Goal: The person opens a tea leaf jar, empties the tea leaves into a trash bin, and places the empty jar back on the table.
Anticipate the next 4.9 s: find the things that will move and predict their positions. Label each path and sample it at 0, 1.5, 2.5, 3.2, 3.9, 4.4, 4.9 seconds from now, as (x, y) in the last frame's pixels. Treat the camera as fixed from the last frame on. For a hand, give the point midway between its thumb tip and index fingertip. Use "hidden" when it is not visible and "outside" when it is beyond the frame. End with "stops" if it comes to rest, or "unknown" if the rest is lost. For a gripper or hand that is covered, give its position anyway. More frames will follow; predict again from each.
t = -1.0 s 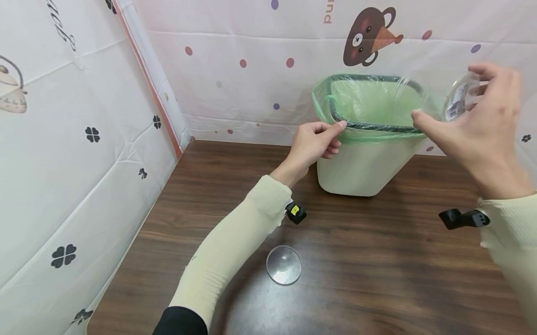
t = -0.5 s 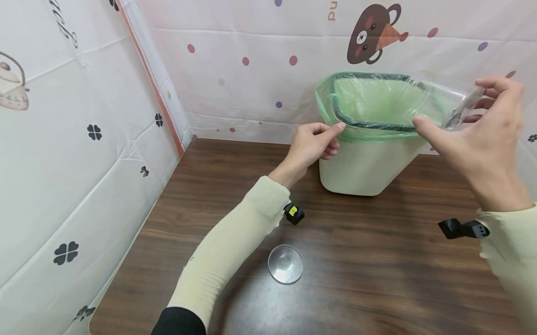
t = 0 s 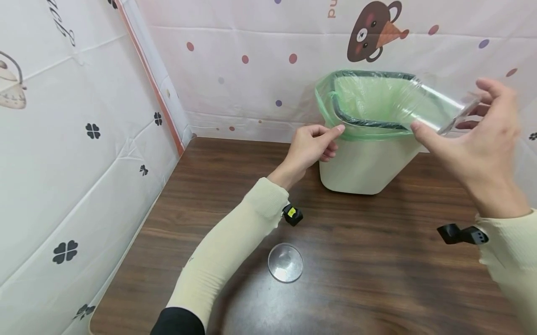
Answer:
clear plastic jar: (437, 108) (433, 133) (414, 150) (407, 161) (399, 169) (394, 177) (388, 190)
left hand: (344, 133) (337, 140) (332, 141) (330, 143) (326, 145) (323, 148) (320, 150)
right hand: (453, 102) (438, 138) (421, 148) (410, 159) (400, 166) (396, 172) (389, 183)

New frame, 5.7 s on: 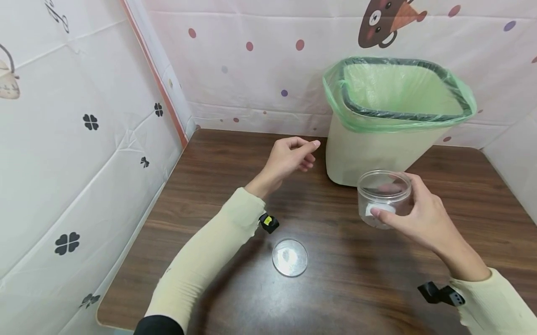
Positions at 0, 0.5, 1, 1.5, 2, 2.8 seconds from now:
clear plastic jar: (384, 198) (379, 203) (374, 209) (369, 216) (364, 224) hidden
left hand: (320, 146) (317, 149) (314, 151) stops
right hand: (387, 193) (382, 200) (376, 209) (372, 216) (368, 224) unknown

